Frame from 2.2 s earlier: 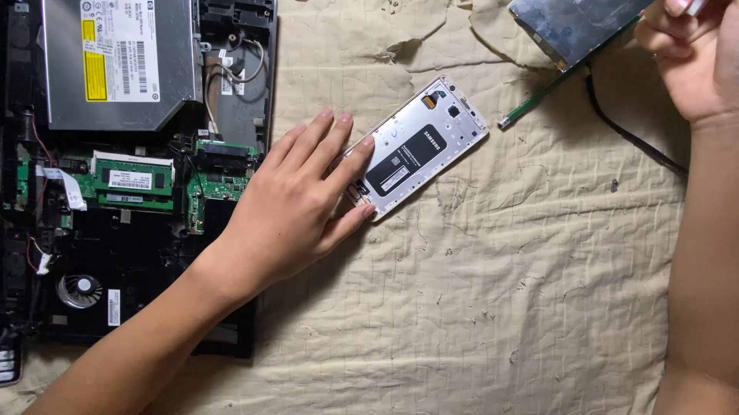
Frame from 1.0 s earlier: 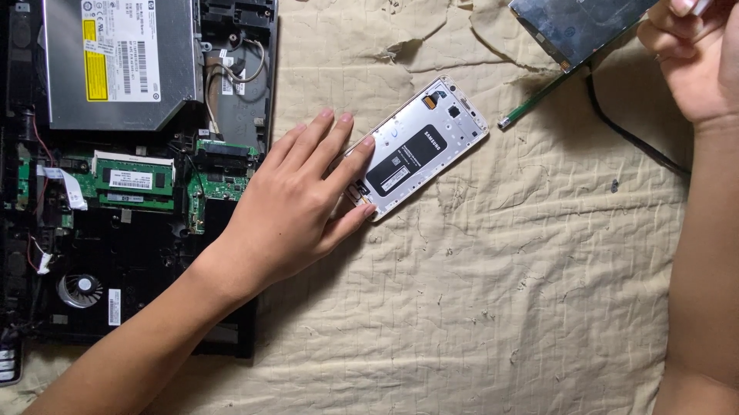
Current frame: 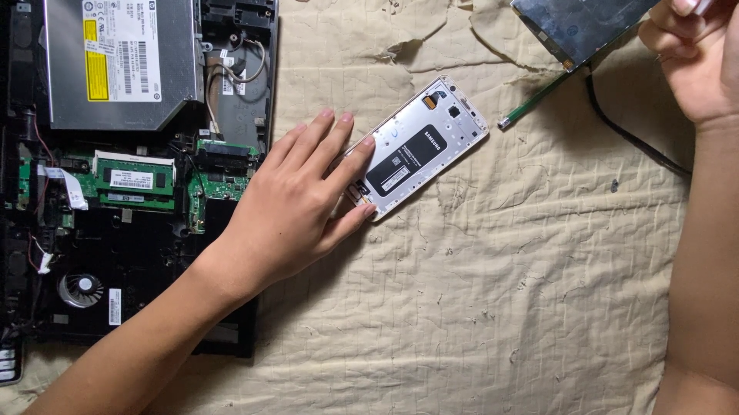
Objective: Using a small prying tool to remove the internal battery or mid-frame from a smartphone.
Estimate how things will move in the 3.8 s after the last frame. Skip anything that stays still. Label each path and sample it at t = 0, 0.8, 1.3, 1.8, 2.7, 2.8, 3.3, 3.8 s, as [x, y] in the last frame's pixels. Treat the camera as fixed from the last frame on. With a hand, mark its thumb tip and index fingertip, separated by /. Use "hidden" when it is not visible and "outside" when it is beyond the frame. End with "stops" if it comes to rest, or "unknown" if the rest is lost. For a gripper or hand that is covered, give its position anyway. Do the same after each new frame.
gray phone display panel: [577, 23] [580, 22] [580, 22] [578, 21] [626, 7] [568, 65] [547, 79] [430, 236]
white precision screwdriver: [703, 7] [708, 5] [706, 5] [704, 6] [659, 154] [650, 182] [653, 199] [532, 306]
left hand: [376, 208]/[371, 140] [374, 209]/[371, 139] [374, 208]/[371, 140] [374, 209]/[371, 139] [373, 208]/[369, 141] [373, 208]/[370, 141] [374, 208]/[371, 140] [340, 186]/[352, 162]
right hand: outside/[702, 3] outside outside outside/[703, 1] [624, 71]/[650, 64] [612, 88]/[630, 77] [605, 107]/[610, 101] [465, 247]/[468, 220]

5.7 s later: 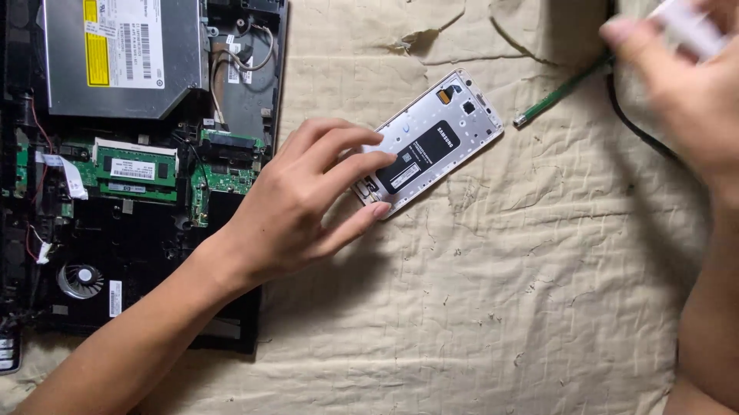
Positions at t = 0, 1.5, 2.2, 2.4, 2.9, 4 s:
silver Samsung phone mid-frame: [425, 145] [434, 166] [432, 167] [426, 200] [441, 171] [440, 174]
white precision screwdriver: [691, 25] [431, 81] [419, 85] [394, 135] [541, 67] [667, 26]
small orange and black flex cable: [446, 95] hidden hidden hidden [456, 122] hidden
left hand: [389, 205]/[386, 156] [396, 238]/[414, 178] [394, 253]/[415, 190] [395, 242]/[411, 193] [393, 237]/[410, 188] [396, 226]/[414, 214]
right hand: [618, 17]/[652, 30] [434, 103]/[442, 102] [444, 110]/[430, 89] [432, 150]/[406, 133] [462, 121]/[511, 74] outside/[651, 12]

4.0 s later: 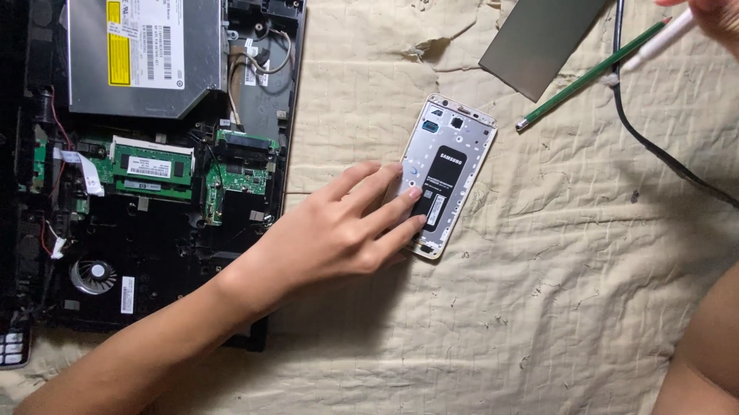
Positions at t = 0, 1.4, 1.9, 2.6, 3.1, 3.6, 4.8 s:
silver Samsung phone mid-frame: [445, 178] [403, 151] [349, 132] [360, 129] [362, 128] [361, 129] [362, 160]
white precision screwdriver: [664, 39] [630, 50] hidden hidden hidden [390, 49] [396, 97]
left hand: [400, 228]/[419, 216] [383, 223]/[377, 170] [382, 193]/[304, 146] [391, 193]/[327, 165] [396, 221]/[366, 90] [392, 219]/[360, 94] [377, 243]/[372, 141]
right hand: [671, 6]/[649, 25] [600, 48]/[613, 32] [495, 81]/[496, 70] [385, 58]/[369, 25] [384, 51]/[395, 40] [375, 33]/[389, 27] [380, 73]/[421, 85]

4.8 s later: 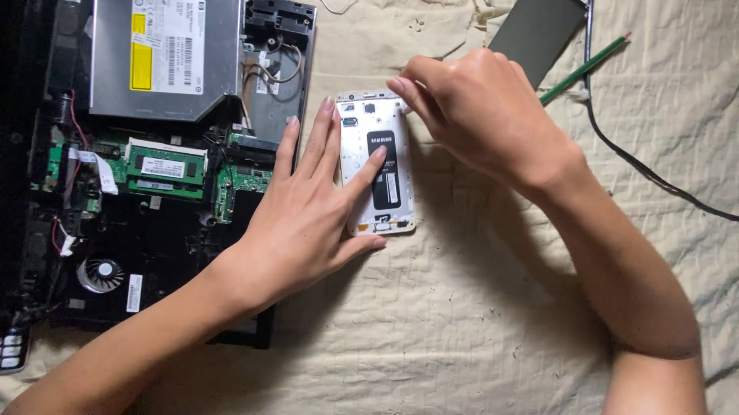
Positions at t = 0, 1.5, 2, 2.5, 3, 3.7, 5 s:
white precision screwdriver: [409, 106] [417, 107] [420, 108] [418, 109] [417, 111] [437, 100] [435, 96]
left hand: [390, 241]/[386, 146] [386, 248]/[346, 103] [386, 248]/[349, 104] [386, 250]/[347, 103] [383, 251]/[350, 103] [384, 252]/[350, 105] [384, 247]/[357, 108]
right hand: [396, 85]/[431, 96] [406, 91]/[410, 78] [412, 63]/[418, 76] [409, 94]/[379, 55] [413, 95]/[409, 65] [409, 107]/[414, 75] [404, 100]/[418, 78]

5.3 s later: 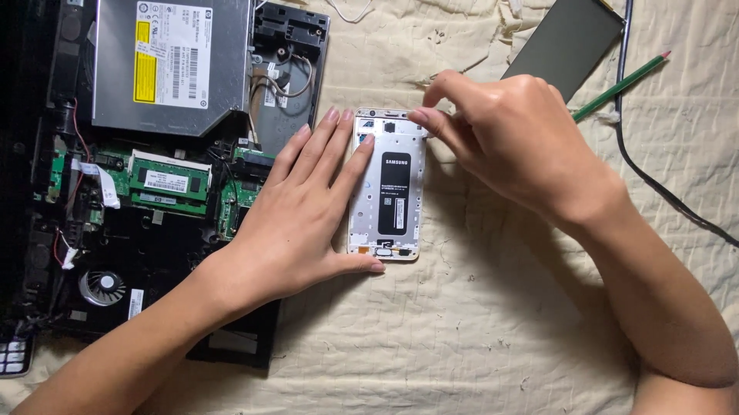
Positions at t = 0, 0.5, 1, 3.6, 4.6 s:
white precision screwdriver: [451, 120] [454, 120] [458, 120] [499, 23] [389, 97]
right hand: [419, 118]/[439, 106] [421, 126]/[419, 127] [444, 138]/[431, 116] [477, 30]/[512, 38] [357, 113]/[377, 112]

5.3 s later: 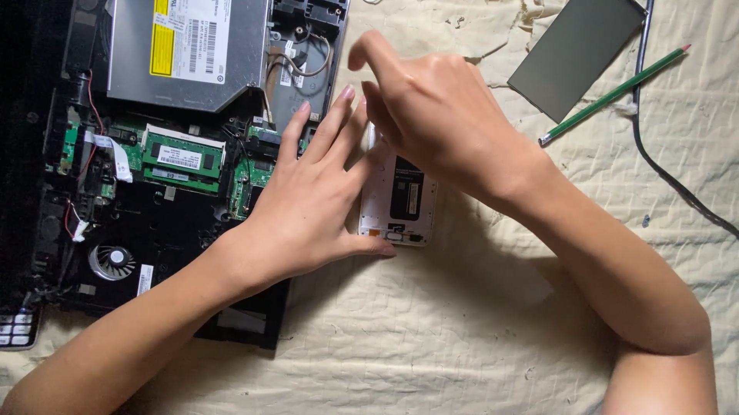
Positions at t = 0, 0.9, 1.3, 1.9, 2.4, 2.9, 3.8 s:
right hand: [370, 86]/[364, 62] [377, 95]/[340, 72] [370, 100]/[368, 79] [357, 102]/[381, 81] [374, 100]/[369, 76] [371, 104]/[377, 84] [413, 82]/[428, 79]

